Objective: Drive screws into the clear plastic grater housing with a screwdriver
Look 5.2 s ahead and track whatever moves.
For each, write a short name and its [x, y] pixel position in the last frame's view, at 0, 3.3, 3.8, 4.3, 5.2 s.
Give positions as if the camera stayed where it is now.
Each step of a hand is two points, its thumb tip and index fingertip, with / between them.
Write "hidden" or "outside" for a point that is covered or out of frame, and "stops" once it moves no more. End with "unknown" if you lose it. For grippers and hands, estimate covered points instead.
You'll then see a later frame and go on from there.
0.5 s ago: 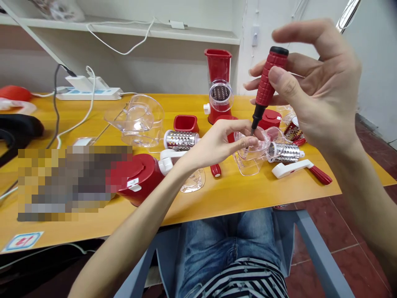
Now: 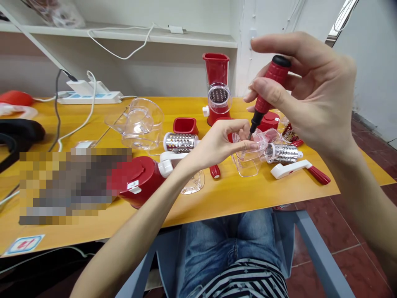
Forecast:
red and black screwdriver: [267, 96] hidden [258, 97] [254, 96] [245, 98]
left hand: [265, 145]/[244, 149] [254, 163]/[246, 131] [254, 163]/[247, 133] [252, 164]/[247, 134] [246, 166]/[247, 133]

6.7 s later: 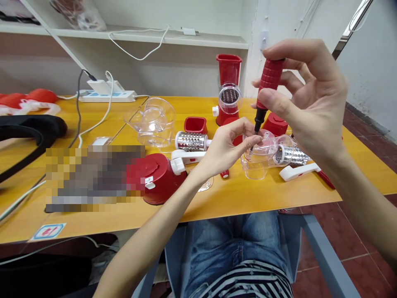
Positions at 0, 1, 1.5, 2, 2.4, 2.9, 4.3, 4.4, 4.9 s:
red and black screwdriver: [265, 96] [271, 96] [268, 97] [269, 98] [274, 95] [269, 96] [279, 98] stops
left hand: [268, 140]/[255, 142] [269, 140]/[260, 142] [272, 141]/[260, 140] [275, 142]/[258, 138] [269, 138]/[260, 135] [270, 139]/[256, 144] stops
right hand: [266, 92]/[272, 58] [276, 83]/[296, 52] [271, 88]/[280, 42] [266, 95]/[275, 49] [267, 96]/[274, 54] [273, 98]/[277, 53] [274, 97]/[277, 57] [277, 95]/[282, 48] [269, 95]/[281, 47]

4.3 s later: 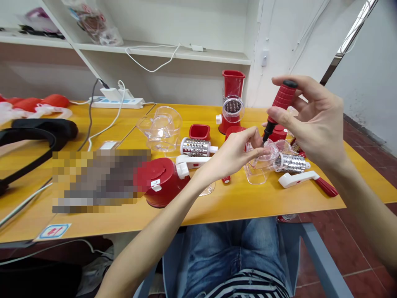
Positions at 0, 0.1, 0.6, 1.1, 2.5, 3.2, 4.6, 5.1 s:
left hand: [272, 151]/[257, 150] [270, 150]/[259, 151] [270, 151]/[259, 151] [268, 151]/[256, 151] [268, 152]/[257, 151] [273, 157]/[261, 147] [263, 169]/[253, 137] [264, 169]/[255, 136]
right hand: [274, 113]/[276, 82] [276, 111]/[280, 75] [269, 111]/[279, 74] [265, 120]/[275, 87] [271, 117]/[275, 81] [273, 116]/[275, 83] [268, 111]/[276, 84] [266, 114]/[273, 91]

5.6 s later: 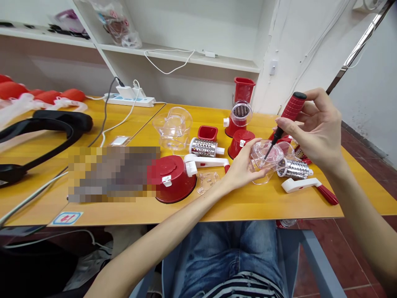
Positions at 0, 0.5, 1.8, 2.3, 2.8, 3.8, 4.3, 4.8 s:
right hand: [276, 122]/[293, 111] [268, 118]/[281, 124] [281, 118]/[296, 115] [297, 109]/[285, 104] [285, 111]/[288, 104] [293, 115]/[290, 98] [293, 115]/[302, 103] [291, 113]/[298, 101]

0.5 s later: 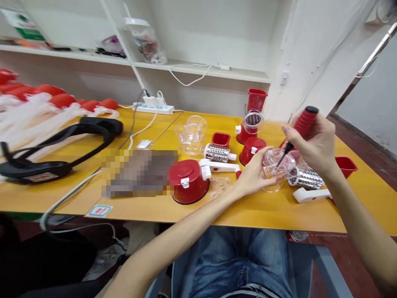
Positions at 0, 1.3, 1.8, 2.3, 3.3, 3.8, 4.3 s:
right hand: [282, 128]/[294, 133] [295, 128]/[310, 126] [311, 121]/[299, 115] [299, 122]/[302, 116] [307, 126]/[305, 110] [307, 125]/[316, 116] [305, 124]/[312, 114]

